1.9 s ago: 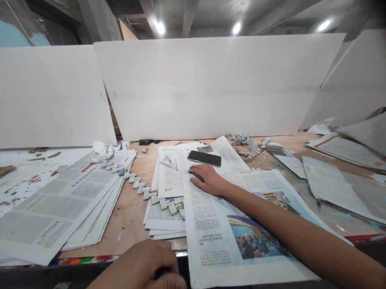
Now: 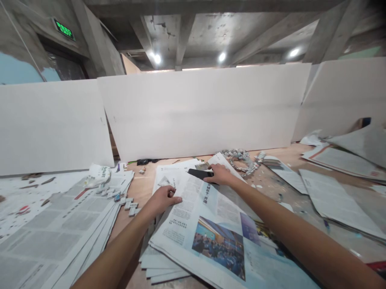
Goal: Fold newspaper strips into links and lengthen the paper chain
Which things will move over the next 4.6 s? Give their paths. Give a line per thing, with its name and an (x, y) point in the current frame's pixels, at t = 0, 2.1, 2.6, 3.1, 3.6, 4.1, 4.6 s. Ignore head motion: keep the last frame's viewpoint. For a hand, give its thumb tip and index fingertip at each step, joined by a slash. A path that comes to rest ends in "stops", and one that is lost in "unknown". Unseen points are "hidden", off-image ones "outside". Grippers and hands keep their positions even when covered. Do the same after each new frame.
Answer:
newspaper sheet with colour photos: (220, 237) hidden hidden (195, 232) (204, 213) (213, 199) (207, 202)
black smartphone: (201, 174) (220, 164) (203, 167) hidden hidden hidden hidden
right hand: (204, 180)/(208, 171) (223, 161)/(223, 166) (206, 162)/(208, 169) (208, 154)/(197, 178) (213, 174)/(209, 174) (225, 169)/(222, 168) (225, 179)/(224, 181)

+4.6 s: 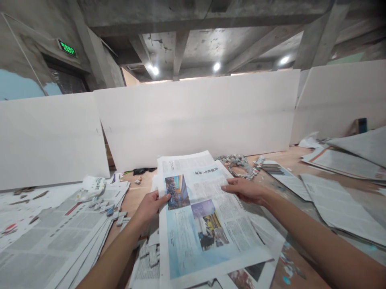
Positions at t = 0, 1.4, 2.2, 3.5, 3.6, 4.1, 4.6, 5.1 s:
newspaper sheet with colour photos: (202, 215) (220, 234) (211, 216) (239, 230) (239, 230) (241, 230) (244, 229) (246, 236)
left hand: (174, 195)/(174, 198) (181, 202)/(183, 203) (181, 202)/(181, 201) (193, 203)/(192, 209) (194, 205)/(193, 213) (195, 207)/(197, 218) (193, 206)/(200, 218) (197, 229)/(204, 254)
right hand: (221, 188)/(221, 190) (227, 185)/(229, 187) (226, 188)/(226, 186) (223, 175)/(225, 182) (221, 178)/(224, 185) (223, 175)/(225, 183) (224, 174)/(233, 185) (223, 178)/(228, 189)

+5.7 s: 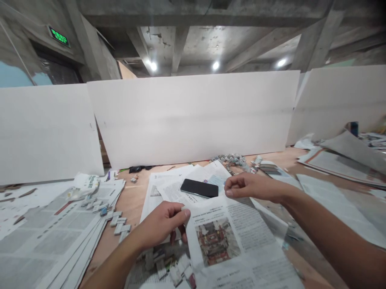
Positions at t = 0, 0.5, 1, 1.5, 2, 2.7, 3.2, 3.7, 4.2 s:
newspaper sheet with colour photos: (241, 250) (237, 241) (233, 237) (238, 253) (222, 249) (225, 246) (225, 245) (223, 245) (221, 238)
left hand: (193, 210)/(188, 229) (190, 206)/(188, 225) (187, 203)/(185, 220) (200, 211)/(190, 228) (196, 214)/(195, 223) (201, 216)/(198, 225) (201, 217)/(197, 225) (200, 216)/(199, 226) (195, 214)/(193, 221)
right hand: (228, 195)/(229, 197) (228, 188)/(226, 192) (233, 193)/(233, 196) (206, 211)/(202, 205) (212, 195)/(212, 197) (216, 193)/(213, 198) (216, 196)/(214, 199) (216, 193)/(215, 198) (223, 180)/(221, 184)

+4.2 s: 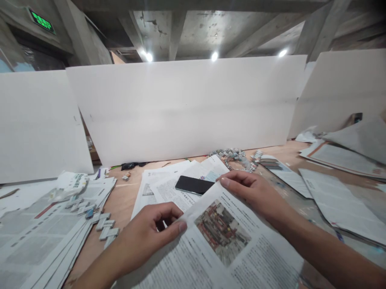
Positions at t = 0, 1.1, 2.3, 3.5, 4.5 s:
newspaper sheet with colour photos: (217, 253) (210, 217) (210, 224) (187, 241) (200, 218)
left hand: (186, 222)/(184, 230) (151, 188)/(150, 198) (155, 190)/(151, 201) (145, 201)/(143, 207) (165, 195)/(162, 192)
right hand: (220, 180)/(218, 184) (244, 153)/(242, 155) (231, 166)/(230, 170) (217, 190)/(218, 196) (226, 184)/(225, 187)

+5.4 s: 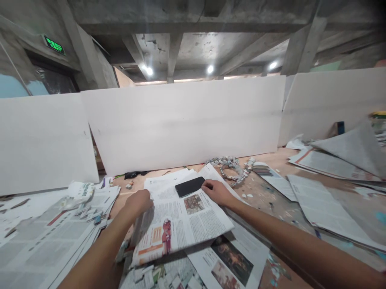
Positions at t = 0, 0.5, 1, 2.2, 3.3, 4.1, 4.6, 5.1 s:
newspaper sheet with colour photos: (181, 225) (194, 202) (195, 195) (198, 223) stops
left hand: (154, 201)/(151, 197) (151, 180)/(151, 181) (146, 180)/(146, 180) (165, 198)/(164, 202) (172, 202)/(171, 203) (186, 214)/(183, 207) (199, 235)/(192, 221) (202, 255)/(193, 222)
right hand: (204, 187)/(204, 191) (227, 165)/(225, 168) (241, 159)/(239, 159) (218, 190)/(217, 193) (216, 196)/(215, 197) (203, 211)/(212, 204) (200, 220)/(201, 205) (204, 252)/(202, 210)

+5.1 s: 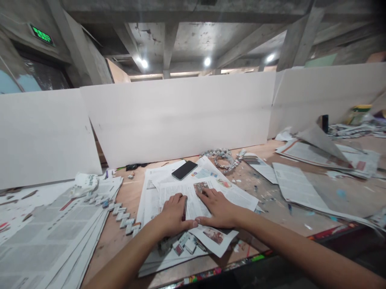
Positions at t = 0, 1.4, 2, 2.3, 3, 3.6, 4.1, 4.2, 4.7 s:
left hand: (196, 224)/(189, 201) (165, 231)/(170, 202) (168, 218)/(171, 205) (186, 219)/(174, 206) (185, 222)/(190, 206) (186, 223)/(191, 202) (185, 223)/(190, 206) (185, 223)/(190, 206) (191, 225)/(190, 205)
right hand: (198, 222)/(197, 192) (231, 220)/(220, 190) (220, 205)/(215, 192) (196, 219)/(197, 203) (219, 221)/(217, 202) (238, 210)/(230, 196) (230, 221)/(225, 202) (230, 221)/(223, 202) (216, 218)/(213, 204)

